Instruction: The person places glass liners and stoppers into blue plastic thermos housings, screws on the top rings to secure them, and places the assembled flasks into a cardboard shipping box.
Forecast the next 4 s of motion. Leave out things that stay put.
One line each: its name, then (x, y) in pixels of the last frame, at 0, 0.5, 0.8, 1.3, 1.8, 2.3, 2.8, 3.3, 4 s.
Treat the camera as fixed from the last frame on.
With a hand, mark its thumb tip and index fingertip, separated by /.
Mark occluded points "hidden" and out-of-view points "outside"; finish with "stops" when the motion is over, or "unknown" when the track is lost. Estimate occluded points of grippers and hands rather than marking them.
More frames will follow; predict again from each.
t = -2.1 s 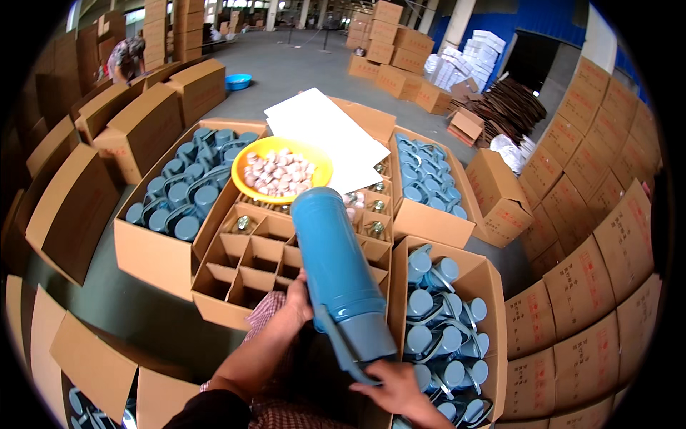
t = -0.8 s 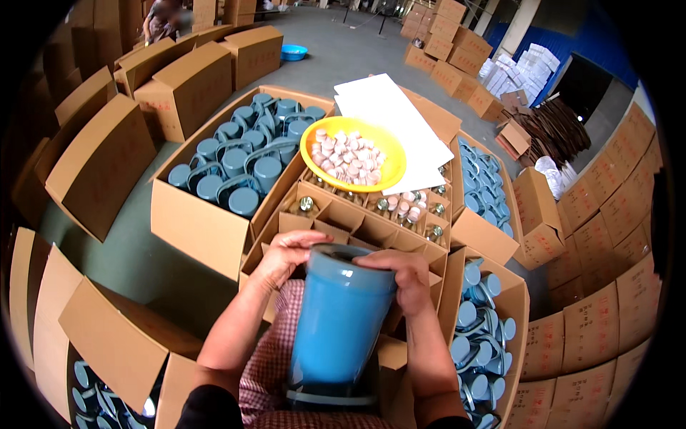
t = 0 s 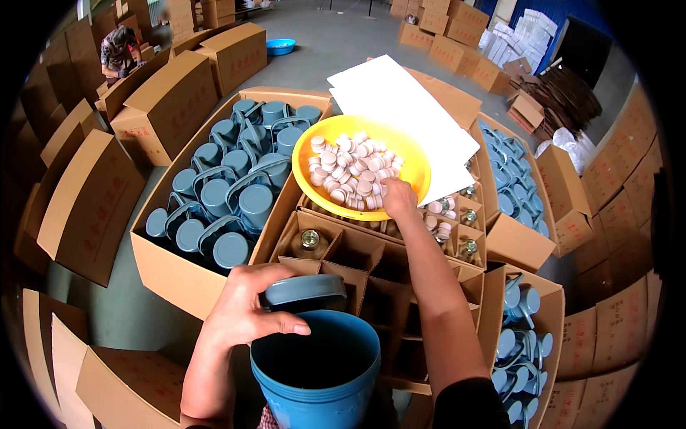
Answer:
blue thermos housing with handle: (316, 378) (316, 378) (316, 378) (316, 378) (316, 378) (316, 378) outside outside outside
gray-blue screw-on ring: (303, 292) (255, 275) (259, 287) (262, 287) (239, 289) (160, 279) (272, 399) (414, 379) (453, 411)
silvery glass liner: (309, 243) (309, 243) (306, 244) (299, 244) (289, 245) (309, 221) (438, 418) outside hidden
left hand: (309, 319)/(299, 288) (229, 274)/(229, 263) (235, 286)/(235, 275) (240, 292)/(239, 281) (240, 299)/(266, 290) (239, 214)/(305, 193) (331, 388)/(396, 371) outside/(334, 347) outside/(427, 423)
right hand: (388, 189)/(383, 181) (324, 222)/(331, 209) (302, 234)/(313, 228) (295, 239)/(302, 235) (294, 240)/(280, 194) (536, 248)/(487, 132) (454, 396)/(420, 372) (492, 322)/(476, 295) outside/(486, 391)

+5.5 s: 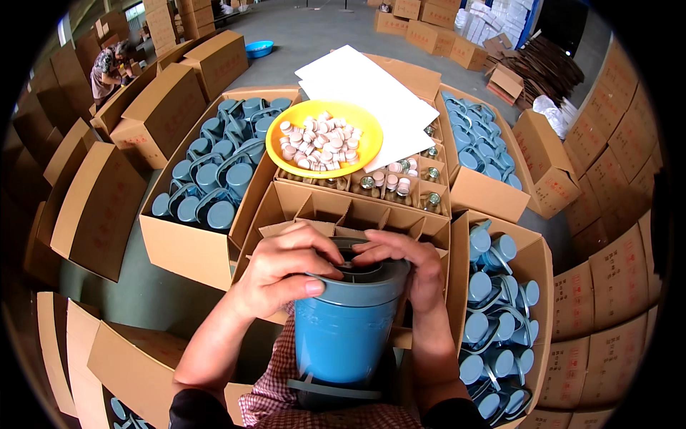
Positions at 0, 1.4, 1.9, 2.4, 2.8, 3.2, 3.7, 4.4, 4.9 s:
blue thermos housing with handle: (343, 327) (340, 326) (384, 305) (564, 281) (534, 267) (530, 261) (530, 261) (530, 261) hidden
gray-blue screw-on ring: (354, 270) (351, 246) (367, 207) (548, 243) hidden hidden hidden hidden hidden
cardboard box with dividers: (345, 231) (345, 231) (345, 231) (345, 231) (345, 231) (401, 267) (360, 268) (346, 328) (403, 256)
left hand: (328, 293)/(331, 277) (308, 310)/(323, 311) (333, 285)/(347, 280) (365, 289)/(370, 287) (277, 285)/(281, 283) (269, 300)/(268, 290) (287, 306)/(288, 301) (271, 299)/(271, 296) outside/(209, 424)
right hand: (440, 252)/(372, 226) (429, 359)/(416, 311) (412, 412)/(423, 401) (580, 307)/(579, 312) (540, 266)/(546, 266) (518, 275)/(526, 265) (401, 331)/(400, 325) (428, 339)/(443, 336) (584, 379)/(606, 369)

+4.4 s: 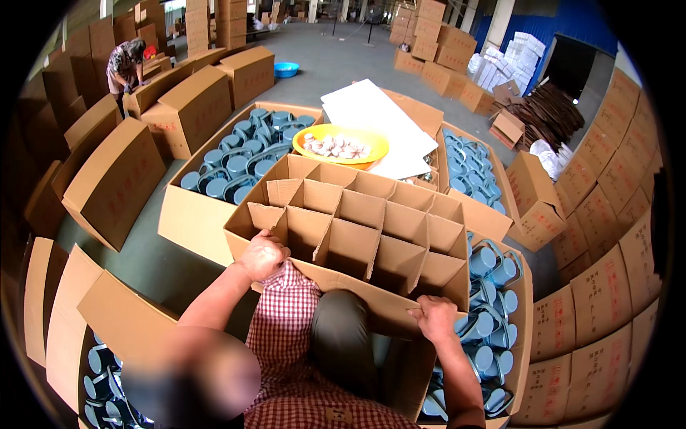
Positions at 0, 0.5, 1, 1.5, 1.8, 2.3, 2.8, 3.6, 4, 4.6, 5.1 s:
cardboard box with dividers: (352, 236) (389, 175) (520, 261) (512, 252) (514, 258) (519, 278) (522, 267) (518, 274) (523, 279) (520, 292) (499, 303)
white foam sheet: hidden hidden hidden hidden hidden hidden (559, 305) (551, 311) (528, 301) (547, 377) outside
left hand: (279, 262)/(280, 259) (283, 255)/(275, 217) (532, 189)/(527, 152) (527, 289)/(541, 275) (522, 246)/(537, 238) (492, 274)/(525, 267) (552, 249)/(546, 243) (563, 222)/(552, 221) (568, 231)/(558, 225) (561, 265)/(553, 253) (499, 343)/(512, 321)
right hand: (410, 312)/(424, 309) (552, 305)/(573, 296) unknown

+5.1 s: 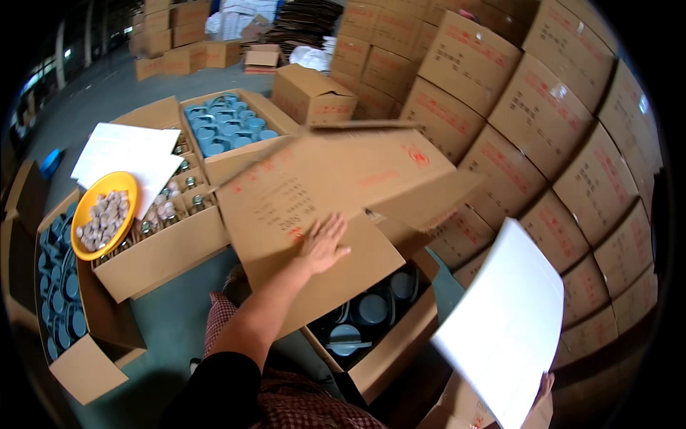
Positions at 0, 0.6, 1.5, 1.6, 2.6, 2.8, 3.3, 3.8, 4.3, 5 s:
cardboard box with dividers: (332, 209) (273, 215) (318, 217) (326, 218) (331, 222) (391, 213) (527, 331) (497, 418) (506, 414) (508, 408)
white foam sheet: (506, 322) (362, 240) (137, 175) stops
left hand: (348, 249)/(344, 221) (317, 278)/(317, 263) (306, 275)/(309, 271) (308, 274)/(311, 270) (248, 256)/(248, 252) (253, 255)/(253, 245) (428, 334)/(442, 321) (338, 299)/(342, 295) (311, 296)/(315, 291) (315, 307)/(318, 300)
right hand: (542, 367)/(542, 365) (455, 282)/(460, 271) (351, 226)/(352, 221) (371, 236)/(373, 231) (397, 250)/(395, 251) (439, 246)/(433, 247) outside/(553, 423) outside (524, 346)/(541, 344) (479, 345)/(490, 339)

